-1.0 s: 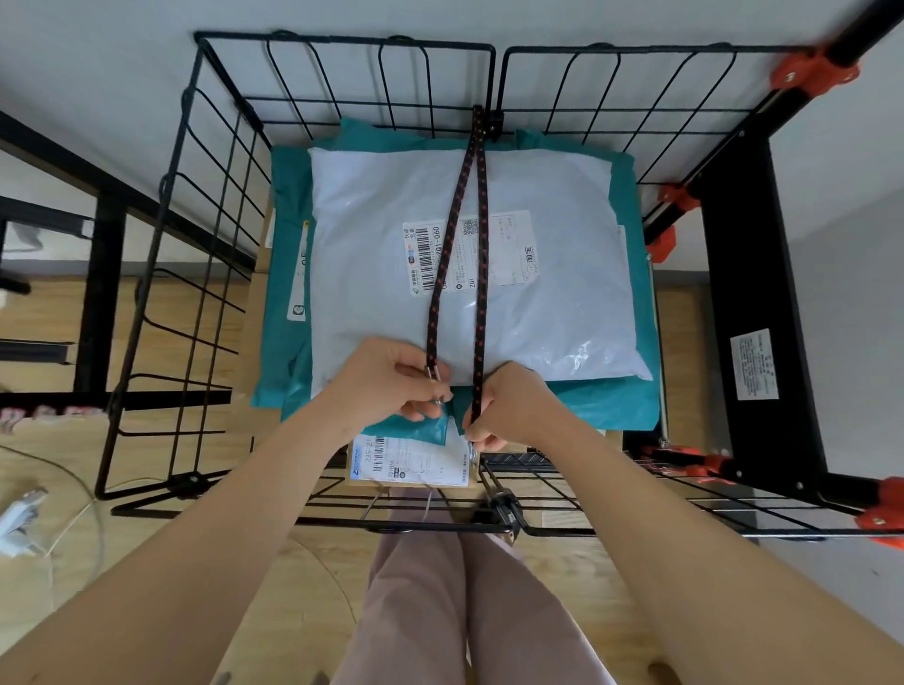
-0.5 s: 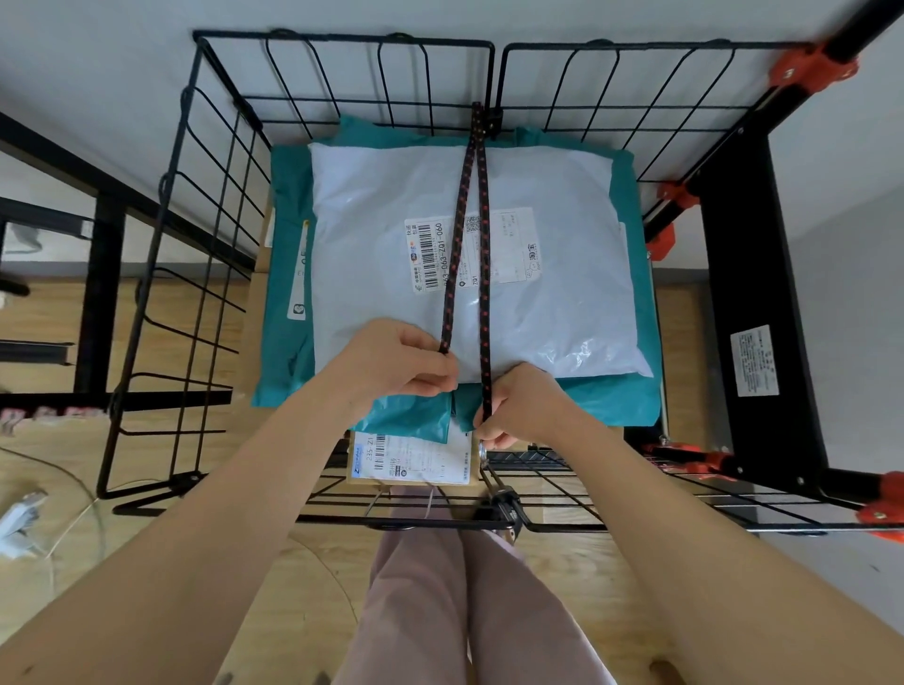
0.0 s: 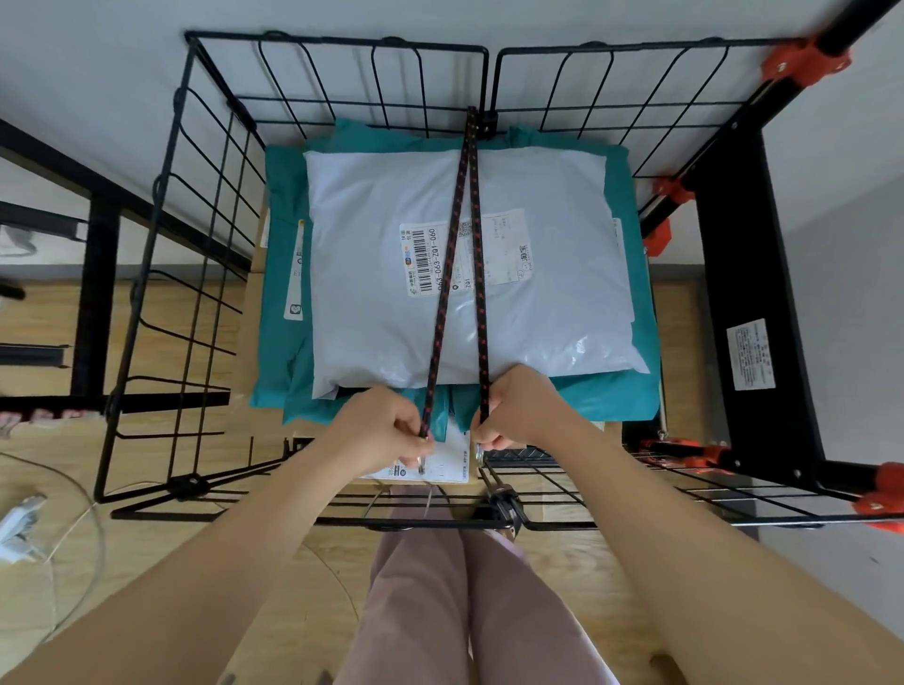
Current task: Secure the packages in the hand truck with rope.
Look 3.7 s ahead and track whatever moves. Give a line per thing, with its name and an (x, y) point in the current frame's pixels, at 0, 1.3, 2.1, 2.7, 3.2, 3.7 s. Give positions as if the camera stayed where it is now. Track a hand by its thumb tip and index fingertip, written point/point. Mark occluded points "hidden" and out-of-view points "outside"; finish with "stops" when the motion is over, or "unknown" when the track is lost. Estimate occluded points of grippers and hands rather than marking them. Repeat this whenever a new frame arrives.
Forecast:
black and red bungee cord: (477, 261) (475, 270) (504, 269) (518, 273) stops
left hand: (435, 444)/(426, 448) (427, 483)/(414, 473) (496, 426)/(473, 429) (520, 408)/(520, 422) (514, 453)/(512, 466) (514, 453)/(515, 467)
right hand: (488, 438)/(492, 432) (483, 438)/(497, 438) (540, 452)/(561, 433) (568, 477)/(583, 460) (560, 468)/(580, 462) (576, 465)/(582, 453)

